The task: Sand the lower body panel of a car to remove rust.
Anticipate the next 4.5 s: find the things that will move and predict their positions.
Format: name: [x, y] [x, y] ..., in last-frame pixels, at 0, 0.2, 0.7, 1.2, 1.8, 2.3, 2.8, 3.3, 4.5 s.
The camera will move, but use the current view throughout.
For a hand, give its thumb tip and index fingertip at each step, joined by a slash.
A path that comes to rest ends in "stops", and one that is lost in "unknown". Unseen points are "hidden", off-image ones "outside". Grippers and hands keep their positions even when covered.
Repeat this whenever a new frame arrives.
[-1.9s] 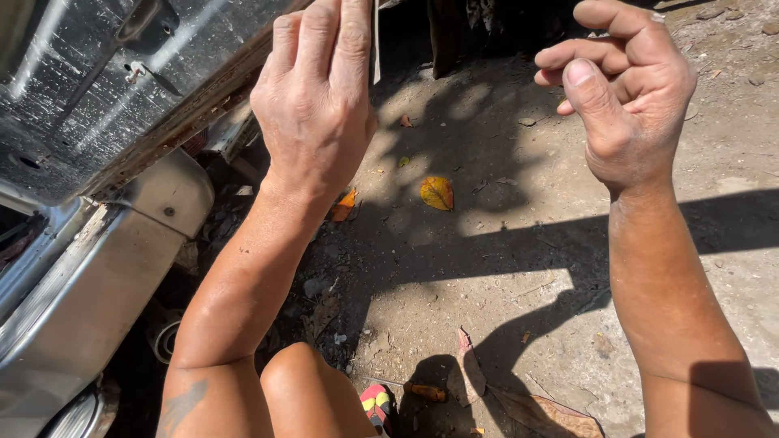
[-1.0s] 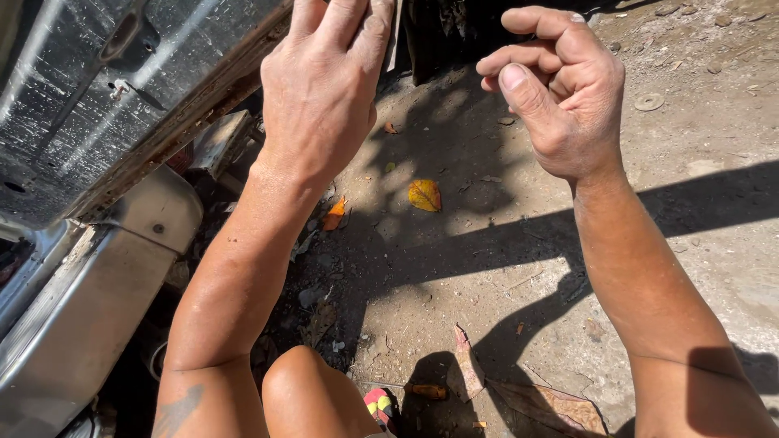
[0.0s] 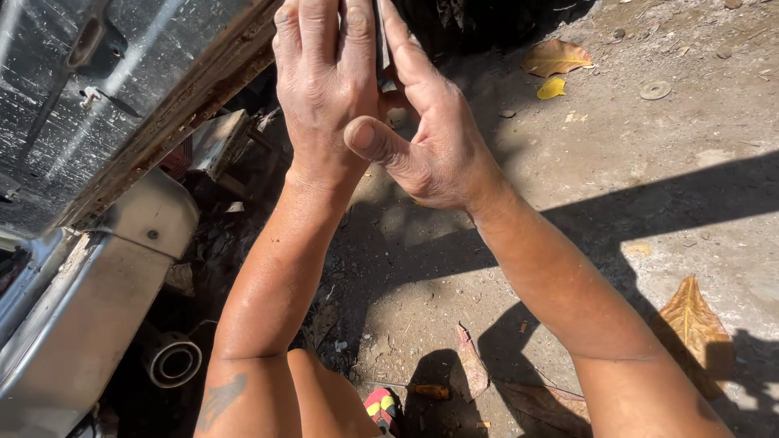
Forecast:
folded green-backed sandpaper sheet: [380, 30] [364, 26] [346, 15] outside outside outside outside outside hidden
left hand: [410, 41]/outside [374, 48]/outside [345, 36]/outside [341, 34]/outside [350, 28]/outside [345, 24]/outside [355, 17]/outside [358, 18]/outside [357, 23]/outside
right hand: [350, 148]/[374, 9] [357, 72]/outside [335, 49]/outside [350, 12]/outside [368, 13]/outside [368, 8]/outside outside outside outside/[358, 13]

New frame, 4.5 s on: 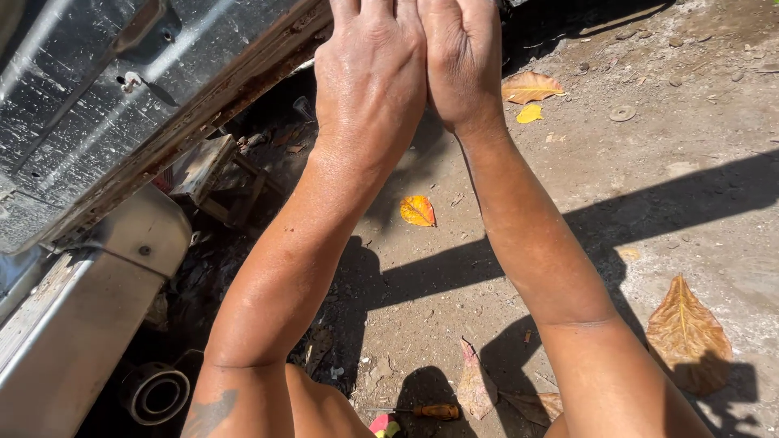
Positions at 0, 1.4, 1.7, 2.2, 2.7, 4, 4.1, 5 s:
left hand: [407, 26]/outside [419, 25]/outside [415, 21]/outside [426, 16]/outside [439, 12]/outside [453, 1]/outside [451, 2]/outside outside
right hand: outside/[411, 14] outside outside outside outside outside outside outside

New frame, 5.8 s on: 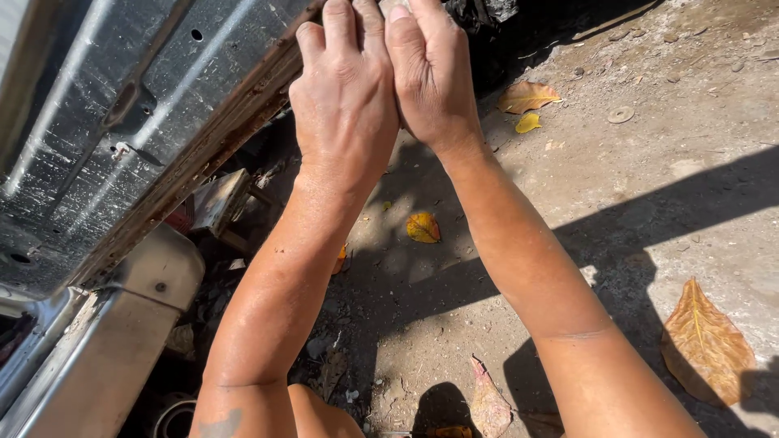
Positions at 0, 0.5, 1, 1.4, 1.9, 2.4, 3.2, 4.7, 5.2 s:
folded green-backed sandpaper sheet: [389, 7] outside outside [468, 12] [454, 128] [480, 79] [330, 130] [328, 151] [309, 160]
left hand: [374, 47]/outside [403, 39]/outside [392, 23]/outside [448, 51]/[443, 3] [453, 141]/[459, 124] [485, 86]/[486, 59] [351, 136]/[348, 124] [327, 165]/[326, 153] [315, 160]/[303, 140]
right hand: [395, 20]/[382, 1] outside/[407, 9] [410, 4]/outside [456, 21]/outside [511, 64]/[501, 81] [541, 17]/outside [338, 98]/[340, 96] [492, 151]/[490, 122] [399, 105]/[416, 86]

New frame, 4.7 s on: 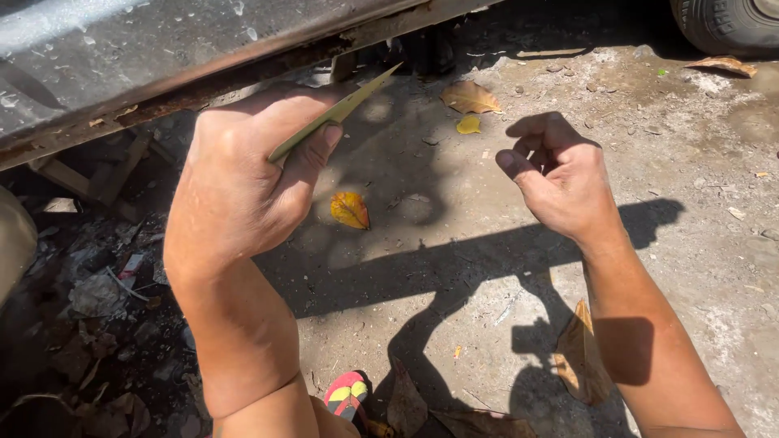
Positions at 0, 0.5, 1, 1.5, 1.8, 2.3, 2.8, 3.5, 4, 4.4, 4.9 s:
folded green-backed sandpaper sheet: [335, 112] [327, 129] [410, 88] [420, 73] [433, 86] [414, 69] [310, 86] [340, 74] [350, 62] [298, 94] [280, 104]
left hand: [327, 134]/[332, 116] [332, 131]/[331, 92] [392, 93]/[399, 33] [396, 79]/[408, 25] [411, 103]/[420, 51] [391, 83]/[390, 48] [294, 92]/[294, 41] [325, 97]/[325, 48] [341, 90]/[345, 40] [295, 126]/[297, 85] [284, 118]/[295, 97]
right hand: [511, 160]/[520, 126] [452, 74]/[487, 54] [651, 46]/[630, 69] [634, 113]/[660, 102] [623, 113]/[649, 97] [649, 110]/[677, 93] [657, 120]/[680, 100] [572, 144]/[588, 122] [594, 137]/[616, 116] [634, 128]/[658, 100] [663, 126]/[645, 135]

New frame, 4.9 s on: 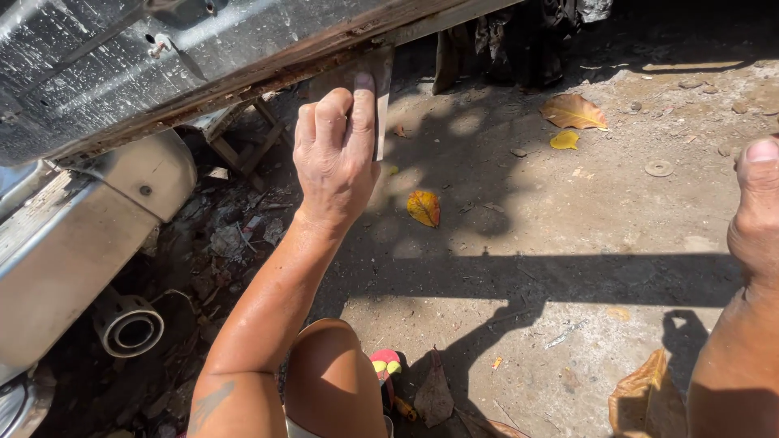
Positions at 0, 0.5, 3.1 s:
folded green-backed sandpaper sheet: [365, 91] [375, 85] [270, 152]
left hand: [368, 102]/[375, 87] [381, 99]/[388, 68] [272, 160]/[267, 156]
right hand: [770, 146]/[750, 156] [742, 159]/[718, 171] [454, 87]/[515, 109]

